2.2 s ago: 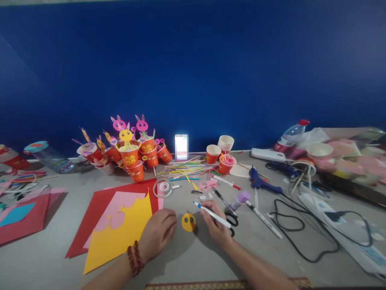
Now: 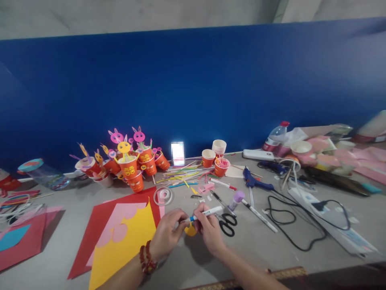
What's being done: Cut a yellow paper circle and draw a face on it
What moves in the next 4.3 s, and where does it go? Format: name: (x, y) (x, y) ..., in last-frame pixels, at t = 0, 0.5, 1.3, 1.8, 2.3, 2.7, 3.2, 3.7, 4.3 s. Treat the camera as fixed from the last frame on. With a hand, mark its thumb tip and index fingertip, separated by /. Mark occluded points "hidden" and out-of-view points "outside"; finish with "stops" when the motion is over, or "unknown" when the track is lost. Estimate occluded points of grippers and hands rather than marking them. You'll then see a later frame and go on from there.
white marker with blue band: (207, 213) (184, 189) (186, 193) stops
white marker cap: (186, 221) (174, 197) stops
black gel pen: (222, 203) (207, 206) (204, 212) (207, 217) (206, 214) (204, 216) stops
left hand: (189, 220)/(188, 224) (175, 197)/(174, 200) (181, 241)/(189, 233) (181, 239)/(189, 232) (183, 243)/(189, 234) stops
right hand: (195, 209)/(198, 218) (214, 202)/(211, 191) (200, 206)/(194, 195) (191, 217)/(194, 217) (194, 218)/(196, 222) stops

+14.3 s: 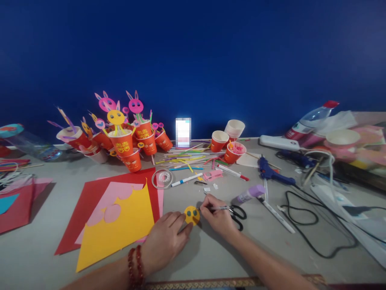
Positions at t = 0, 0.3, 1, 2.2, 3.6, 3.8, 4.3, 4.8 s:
black gel pen: (215, 208) (215, 208) (214, 207) (219, 207) (213, 220) stops
right hand: (203, 207)/(206, 212) (203, 208)/(205, 213) (202, 206)/(205, 211) (204, 201)/(204, 204) (201, 217)/(202, 223) stops

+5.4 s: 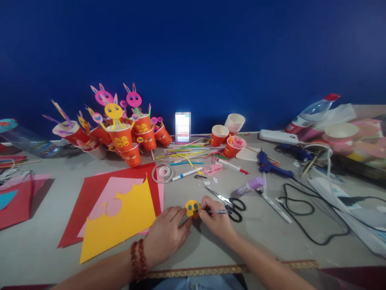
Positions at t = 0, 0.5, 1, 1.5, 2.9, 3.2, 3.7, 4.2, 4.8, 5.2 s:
black gel pen: (213, 211) (215, 210) (215, 210) (215, 210) (227, 210) (230, 212) (228, 221) (221, 229) (225, 234) (221, 232)
left hand: (188, 229)/(191, 220) (188, 228)/(193, 219) (187, 228)/(193, 218) (188, 229)/(192, 218) (188, 227)/(194, 218) (188, 227)/(193, 219) (189, 233)/(196, 226) stops
right hand: (202, 209)/(204, 215) (203, 208)/(205, 214) (203, 207)/(206, 213) (202, 207)/(205, 212) (208, 202)/(210, 205) (209, 201)/(210, 203) (212, 202)/(207, 199) (217, 212)/(204, 206) stops

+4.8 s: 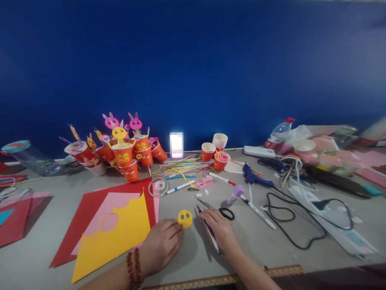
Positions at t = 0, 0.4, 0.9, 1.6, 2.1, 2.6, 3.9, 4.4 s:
white marker with blue band: (182, 186) (182, 186) (182, 186) (182, 186) (177, 189) (177, 210) (207, 259) (208, 254)
white marker cap: (171, 192) (171, 192) (171, 192) (171, 192) (170, 192) (166, 213) hidden hidden
left hand: (182, 239)/(188, 234) (181, 238)/(186, 235) (180, 238)/(185, 234) (180, 235)/(185, 233) (177, 232)/(183, 230) (168, 214)/(171, 210) unknown
right hand: (206, 220)/(197, 218) (206, 219)/(196, 216) (205, 220)/(194, 217) (205, 216)/(195, 213) (183, 188)/(182, 189) (180, 209)/(178, 208) (181, 257)/(195, 270) (185, 254)/(196, 266)

